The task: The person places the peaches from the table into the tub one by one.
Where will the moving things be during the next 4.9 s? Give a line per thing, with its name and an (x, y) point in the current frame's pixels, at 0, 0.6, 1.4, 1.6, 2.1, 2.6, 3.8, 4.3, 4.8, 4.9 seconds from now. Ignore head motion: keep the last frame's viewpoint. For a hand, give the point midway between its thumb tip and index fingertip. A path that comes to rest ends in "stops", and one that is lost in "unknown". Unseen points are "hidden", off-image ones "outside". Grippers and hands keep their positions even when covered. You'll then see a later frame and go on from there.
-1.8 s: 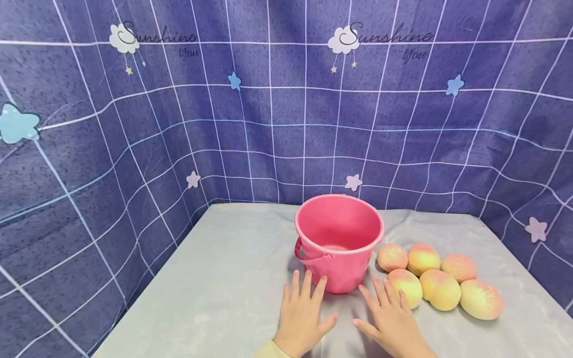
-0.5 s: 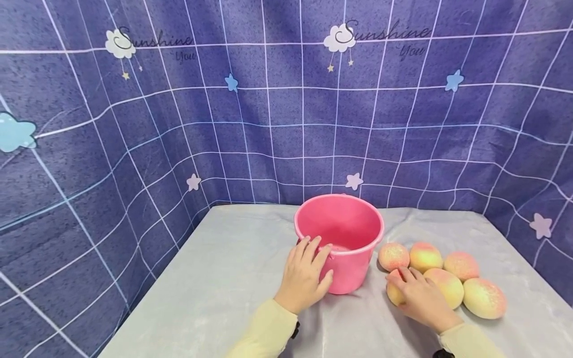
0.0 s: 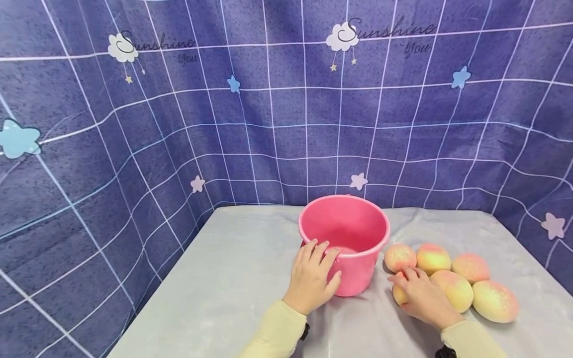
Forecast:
yellow-pink peach: (410, 289) (410, 289) (409, 288) (410, 288) (409, 289) (409, 289) (418, 271) (420, 261) (425, 253) (423, 253)
left hand: (331, 261) (335, 255) (335, 254) (335, 255) (333, 250) (332, 265) (337, 271) (339, 271) stops
right hand: (390, 294) (389, 293) (390, 295) (389, 294) (390, 295) (391, 293) (401, 272) (404, 262) (409, 255) (407, 255)

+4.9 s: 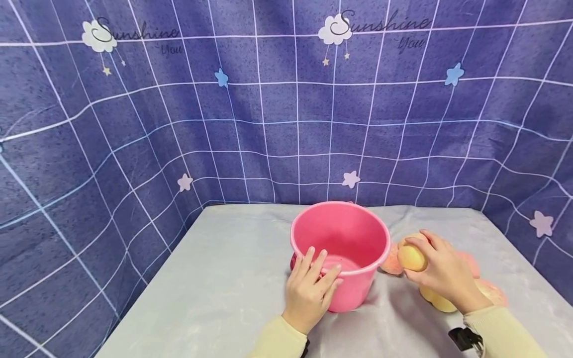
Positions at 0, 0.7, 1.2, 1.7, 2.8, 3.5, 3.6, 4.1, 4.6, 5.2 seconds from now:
yellow-pink peach: (417, 255) (420, 250) (419, 246) (418, 243) (417, 241) (416, 243) (416, 244) (415, 240) (412, 238) (407, 231)
right hand: (400, 256) (403, 252) (404, 247) (403, 245) (400, 241) (399, 245) (399, 246) (397, 244) (394, 242) (391, 234)

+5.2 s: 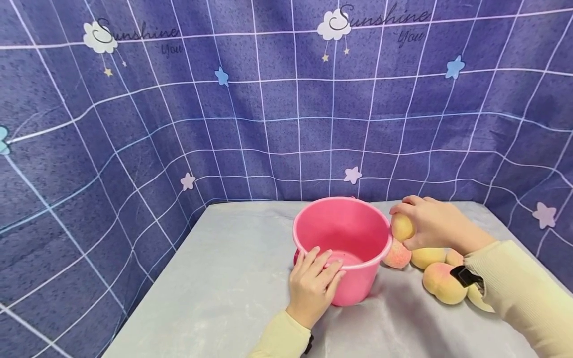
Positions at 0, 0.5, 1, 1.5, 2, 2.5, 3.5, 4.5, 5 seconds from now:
yellow-pink peach: (408, 226) (401, 223) (391, 223) (385, 224) (376, 224) (368, 227) (349, 230) (346, 235) (341, 233)
right hand: (393, 229) (385, 226) (373, 227) (369, 227) (361, 227) (354, 230) (334, 235) (332, 243) (326, 243)

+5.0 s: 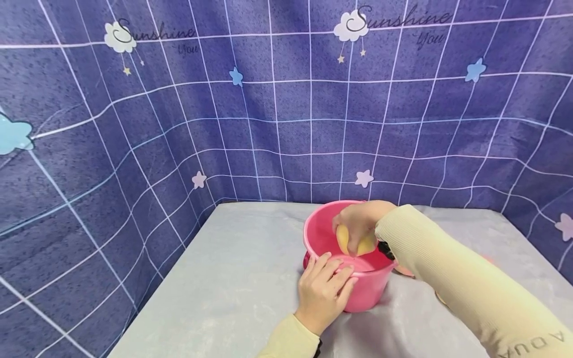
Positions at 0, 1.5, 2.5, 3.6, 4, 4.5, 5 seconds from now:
yellow-pink peach: (355, 238) hidden (335, 264) stops
right hand: (339, 247) (344, 243) (382, 238) (393, 227) (403, 235) (416, 249) (417, 255)

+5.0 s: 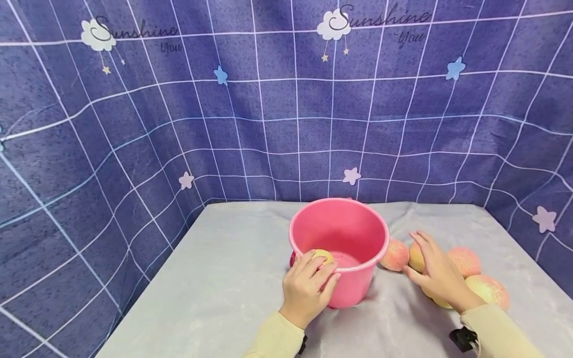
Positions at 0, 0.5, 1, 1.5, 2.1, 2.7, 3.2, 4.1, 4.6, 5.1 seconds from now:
right hand: (400, 250) (410, 268) (415, 282) (419, 288) (417, 289) (419, 290) (416, 289) (421, 287) stops

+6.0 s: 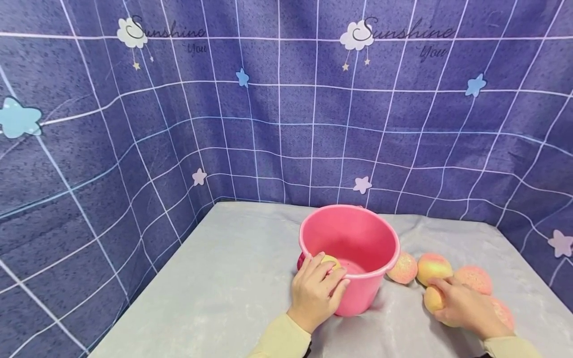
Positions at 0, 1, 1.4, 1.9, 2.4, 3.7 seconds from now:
yellow-pink peach: (444, 301) (445, 293) (441, 286) (440, 280) (439, 274) (434, 266)
right hand: (427, 298) (426, 290) (423, 282) (423, 275) (423, 271) (422, 261)

